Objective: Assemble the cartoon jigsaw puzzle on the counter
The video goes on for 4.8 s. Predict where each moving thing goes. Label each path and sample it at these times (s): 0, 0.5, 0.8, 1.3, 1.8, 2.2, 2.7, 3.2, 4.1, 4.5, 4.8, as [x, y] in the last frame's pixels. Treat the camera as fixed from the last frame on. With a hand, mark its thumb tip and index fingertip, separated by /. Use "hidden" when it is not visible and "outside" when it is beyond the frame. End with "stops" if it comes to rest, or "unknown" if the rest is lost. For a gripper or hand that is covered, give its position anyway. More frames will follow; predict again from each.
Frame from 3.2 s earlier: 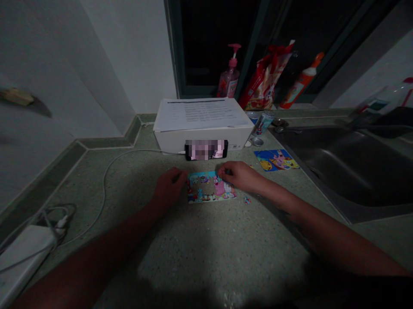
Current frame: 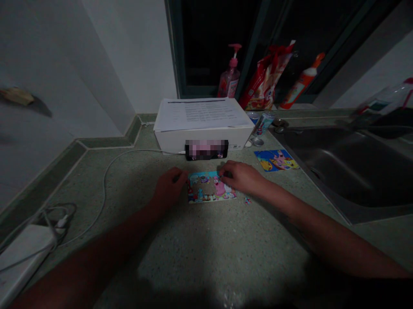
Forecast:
right hand: [224, 178]/[220, 178] [223, 177]/[221, 179] [224, 174]/[222, 177] [248, 172]/[246, 175] [267, 177]/[263, 181] [264, 180]/[261, 180] [264, 180]/[261, 181] [263, 180]/[262, 181] [264, 179]/[260, 180] [264, 179]/[260, 180] [256, 193]/[248, 190]

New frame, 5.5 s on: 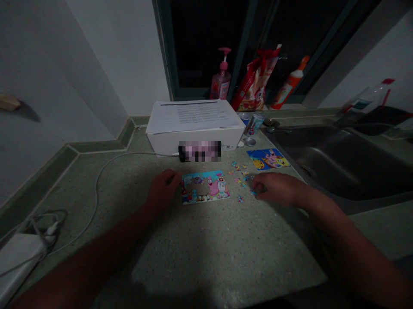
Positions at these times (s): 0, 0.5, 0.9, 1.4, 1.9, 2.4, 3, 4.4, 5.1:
turquoise puzzle piece: [254, 193] [253, 192] [253, 192] [252, 192] [253, 192] [247, 189] [231, 229] stops
dark multicolored puzzle piece: [240, 198] [240, 198] [240, 198] [240, 198] [240, 198] [240, 198] [240, 203] [220, 191] [196, 194]
left hand: [180, 174]/[179, 184] [180, 174]/[180, 184] [180, 174]/[180, 184] [180, 174]/[179, 185] [179, 176]/[181, 186] [179, 178]/[180, 187] [193, 212]/[196, 213] [187, 199]/[189, 199] [189, 197]/[190, 198]
right hand: [260, 196]/[255, 192] [258, 195]/[255, 193] [256, 195]/[253, 193] [255, 194]/[252, 193] [254, 194]/[254, 192] [247, 191]/[247, 193] [242, 209]/[237, 210] [219, 194]/[220, 194] [196, 196]/[197, 194]

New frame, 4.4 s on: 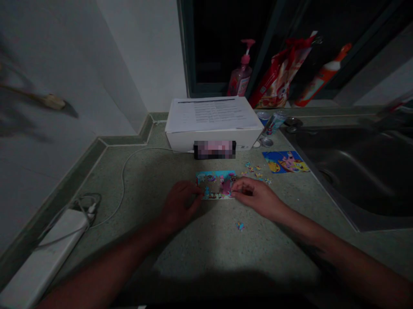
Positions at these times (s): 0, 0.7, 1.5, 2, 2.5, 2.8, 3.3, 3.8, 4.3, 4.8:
dark multicolored puzzle piece: [232, 191] [208, 190] [204, 188] stops
left hand: [200, 195]/[203, 195] [202, 193]/[203, 194] [199, 189]/[200, 190] [198, 190]/[199, 190] [197, 190]/[200, 190] [197, 190]/[200, 190] [194, 189]/[198, 189] [188, 185]/[194, 184] [186, 183]/[191, 181] [186, 183]/[190, 181]
right hand: [231, 193]/[232, 193] [208, 193]/[210, 191] [209, 190]/[203, 186] [209, 188]/[203, 187] [209, 188]/[203, 188] [209, 188]/[204, 187] [208, 189]/[203, 188] [207, 194]/[201, 191] stops

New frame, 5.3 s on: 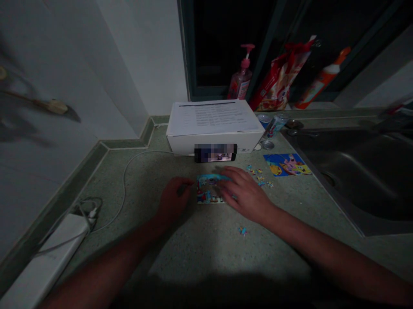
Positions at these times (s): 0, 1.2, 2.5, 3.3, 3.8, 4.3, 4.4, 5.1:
right hand: [222, 191]/[216, 187] [259, 179]/[251, 175] [253, 185]/[251, 183] [254, 185]/[250, 184] [257, 178]/[251, 174] [252, 173]/[244, 169] stops

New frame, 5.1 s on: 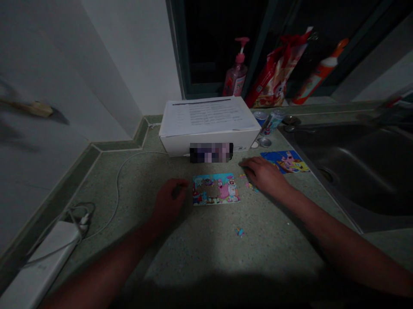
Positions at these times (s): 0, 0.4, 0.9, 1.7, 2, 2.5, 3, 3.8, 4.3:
light blue patterned puzzle piece: hidden hidden hidden hidden hidden [246, 168] [246, 170] [238, 181] [217, 206]
left hand: [183, 188]/[187, 186] [183, 188]/[187, 185] [183, 188]/[187, 186] [184, 188]/[187, 186] [184, 188]/[187, 186] [183, 188]/[188, 186] [184, 188]/[188, 186] [184, 188]/[189, 187] [206, 213]/[211, 207]
right hand: [248, 169]/[240, 166] [248, 168]/[242, 166] [247, 170]/[245, 170] [248, 170]/[248, 170] [248, 170]/[248, 171] [248, 170]/[248, 172] [249, 171]/[250, 172] [240, 180]/[238, 176] [223, 206]/[221, 206]

